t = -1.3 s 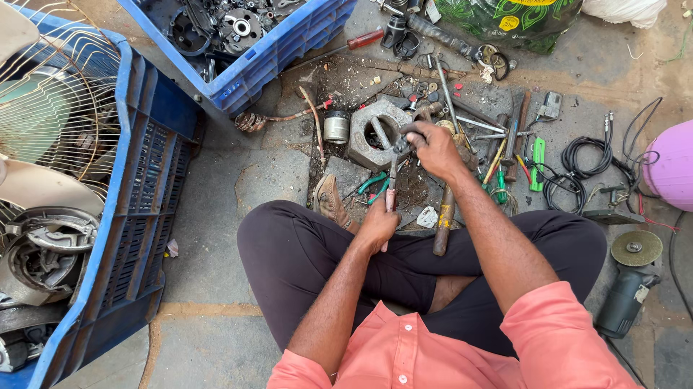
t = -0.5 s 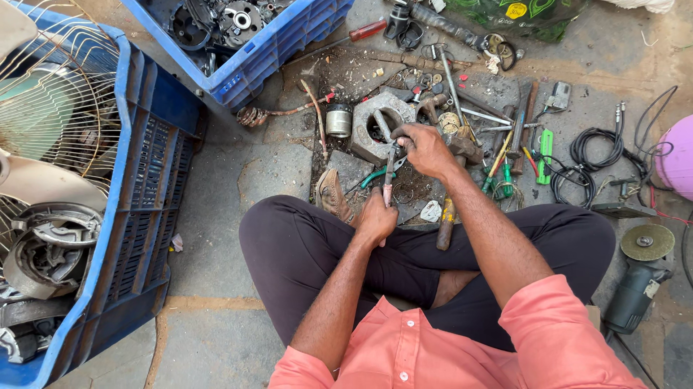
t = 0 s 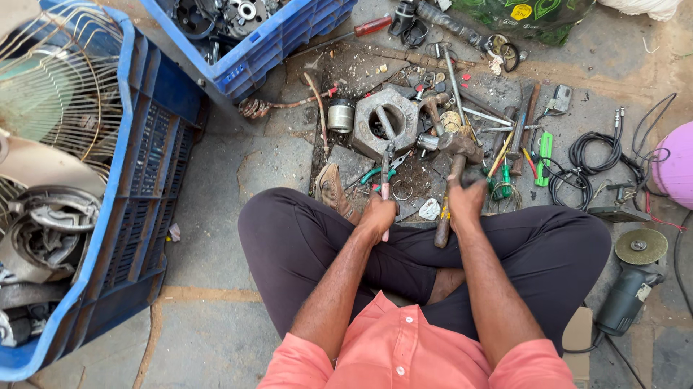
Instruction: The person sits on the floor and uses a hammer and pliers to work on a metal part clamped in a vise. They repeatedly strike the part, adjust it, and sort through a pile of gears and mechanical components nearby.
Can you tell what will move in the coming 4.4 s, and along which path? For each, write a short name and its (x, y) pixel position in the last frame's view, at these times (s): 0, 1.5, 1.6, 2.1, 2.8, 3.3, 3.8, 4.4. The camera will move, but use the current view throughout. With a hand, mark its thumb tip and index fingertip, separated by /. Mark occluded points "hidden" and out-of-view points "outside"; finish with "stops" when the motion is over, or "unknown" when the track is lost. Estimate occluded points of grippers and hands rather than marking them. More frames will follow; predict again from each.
large hammer with yellow-banded handle: (454, 182) (419, 137) (454, 108) (433, 123) (474, 89) (459, 106) (407, 154) (411, 160)
right hand: (450, 177)/(463, 176) (419, 160)/(438, 165) (449, 151)/(461, 147) (434, 156)/(450, 161) (460, 144)/(476, 145) (453, 146)/(469, 158) (403, 185)/(421, 182) (410, 181)/(427, 182)

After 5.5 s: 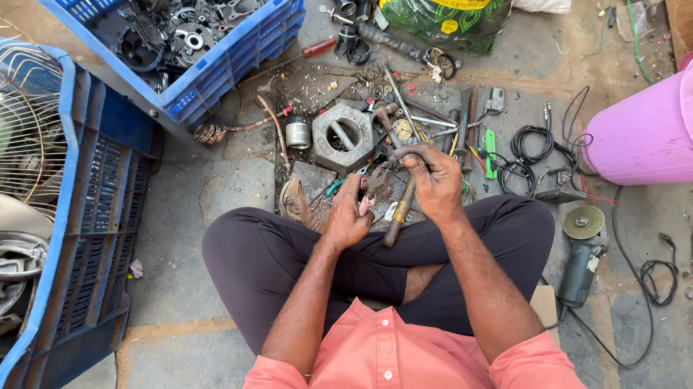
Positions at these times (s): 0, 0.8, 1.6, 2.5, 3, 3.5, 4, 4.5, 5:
pink and red handled pliers: (370, 192) (374, 193) (366, 190) (373, 201) (388, 208) (381, 215) (371, 215) (317, 172) (315, 172)
small metal fitting: (395, 161) (410, 164) (379, 159) (381, 156) (421, 159) (575, 234) (598, 261) (562, 201) hidden
left hand: (368, 212)/(367, 183) (368, 211)/(366, 186) (366, 215)/(363, 188) (383, 231)/(391, 201) (386, 240)/(395, 217) (378, 240)/(385, 223) (370, 238)/(381, 215) (327, 192)/(337, 172) (321, 186)/(325, 170)
right hand: (403, 156)/(397, 153) (417, 146)/(409, 149) (508, 39)/(520, 33) (384, 178)/(385, 154) (425, 168)/(428, 158) (562, 244)/(589, 247) (585, 267)/(605, 260) (559, 201)/(603, 177) (544, 130)/(592, 91)

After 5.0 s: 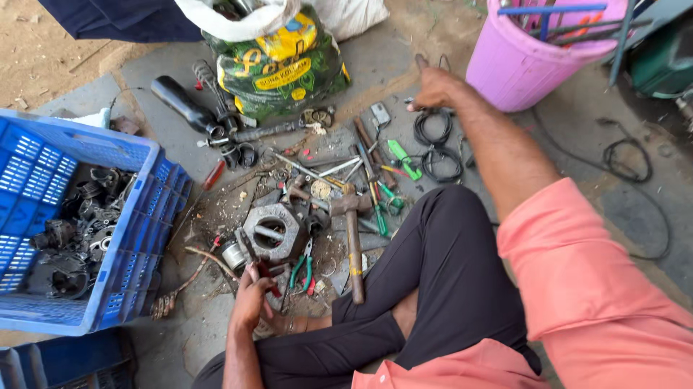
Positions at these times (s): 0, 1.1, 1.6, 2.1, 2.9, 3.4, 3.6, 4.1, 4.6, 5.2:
pink and red handled pliers: (254, 272) hidden hidden (232, 239) (238, 268) (246, 268) (265, 271) (254, 247) (232, 249) (201, 259)
small metal fitting: hidden hidden (468, 115) (589, 221) (511, 192) (486, 173) hidden hidden hidden hidden
right hand: (412, 107)/(425, 51) (423, 68)/(434, 31) (467, 126)/(473, 108) (586, 231)/(594, 218) (507, 189)/(511, 189) (483, 168)/(490, 170) (477, 186)/(495, 187) (217, 128)/(219, 112) (327, 194)/(325, 186) (334, 187)/(333, 182)

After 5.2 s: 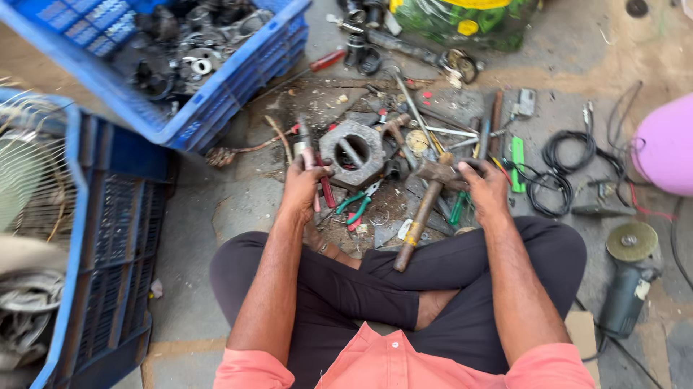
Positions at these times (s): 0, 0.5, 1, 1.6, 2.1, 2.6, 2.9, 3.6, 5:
pink and red handled pliers: (309, 157) (315, 153) (315, 152) (345, 157) (371, 174) (369, 175) (370, 175) (373, 182) (332, 168)
metal piston: (395, 170) (395, 170) (404, 184) (430, 166) (430, 162) (425, 166) (424, 166) (429, 163) (369, 147)
left hand: (327, 170)/(321, 155) (330, 172)/(328, 152) (331, 173)/(327, 155) (349, 184)/(353, 165) (364, 204)/(371, 174) (362, 204)/(370, 171) (361, 204)/(372, 174) (363, 209)/(375, 180) (333, 189)/(331, 162)
right hand: (463, 167)/(462, 162) (423, 188)/(428, 169) (393, 192)/(407, 169) (434, 175)/(436, 160) (448, 161)/(430, 163) (417, 182)/(435, 157) (416, 184)/(433, 163) (419, 180)/(444, 156) (369, 167)/(375, 137)

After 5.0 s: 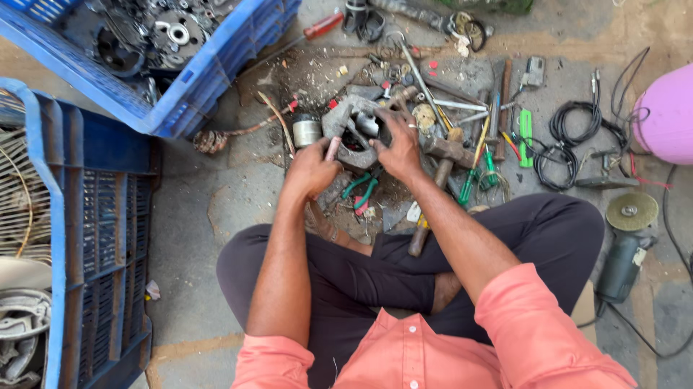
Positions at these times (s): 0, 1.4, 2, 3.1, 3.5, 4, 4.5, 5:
pink and red handled pliers: (335, 146) (341, 143) (409, 187) (417, 185) stops
metal piston: (368, 123) (379, 129) (459, 168) (390, 151) (386, 147) (384, 151) (392, 157) (398, 162)
red and yellow handled pliers: (509, 142) (509, 142) hidden (515, 147) (561, 153) (428, 207) (438, 215) (443, 224)
left hand: (337, 169)/(332, 139) (344, 166)/(340, 150) (415, 185)/(402, 160) (393, 151)/(390, 133) (381, 144)/(393, 126) (377, 144)/(391, 133) (387, 153)/(402, 143) (392, 158)/(406, 147)
right hand: (372, 145)/(378, 112) (377, 142)/(395, 122) (456, 177)/(476, 163) (514, 151)/(521, 149) (546, 150)/(542, 145) (431, 209)/(420, 190) (423, 222)/(419, 206) (421, 225)/(407, 221)

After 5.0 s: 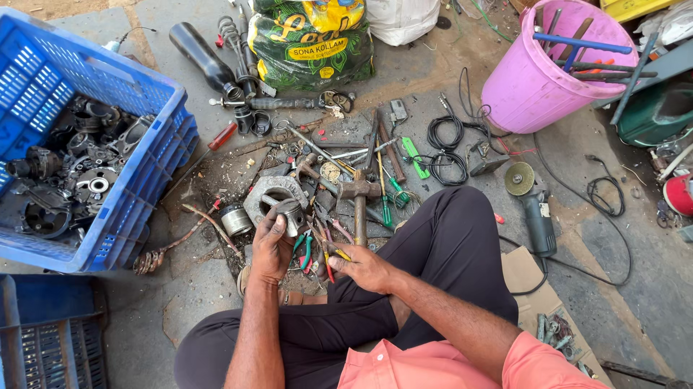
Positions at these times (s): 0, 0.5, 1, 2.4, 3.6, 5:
metal piston: (289, 217) (286, 214) (294, 215) (294, 232) (293, 237) (283, 231)
red and yellow handled pliers: (328, 250) (328, 244) (335, 234) (335, 241) (331, 252) (329, 247)
left hand: (280, 216)/(292, 203) (281, 215)/(289, 198) (294, 216)/(297, 200) (312, 221)/(299, 218) (306, 220)/(307, 228) (284, 207)/(293, 226)
right hand: (329, 260)/(320, 262) (331, 252)/(335, 262) (339, 242)/(350, 242) (358, 248)/(356, 241) (345, 264)/(349, 261) (335, 254)/(344, 258)

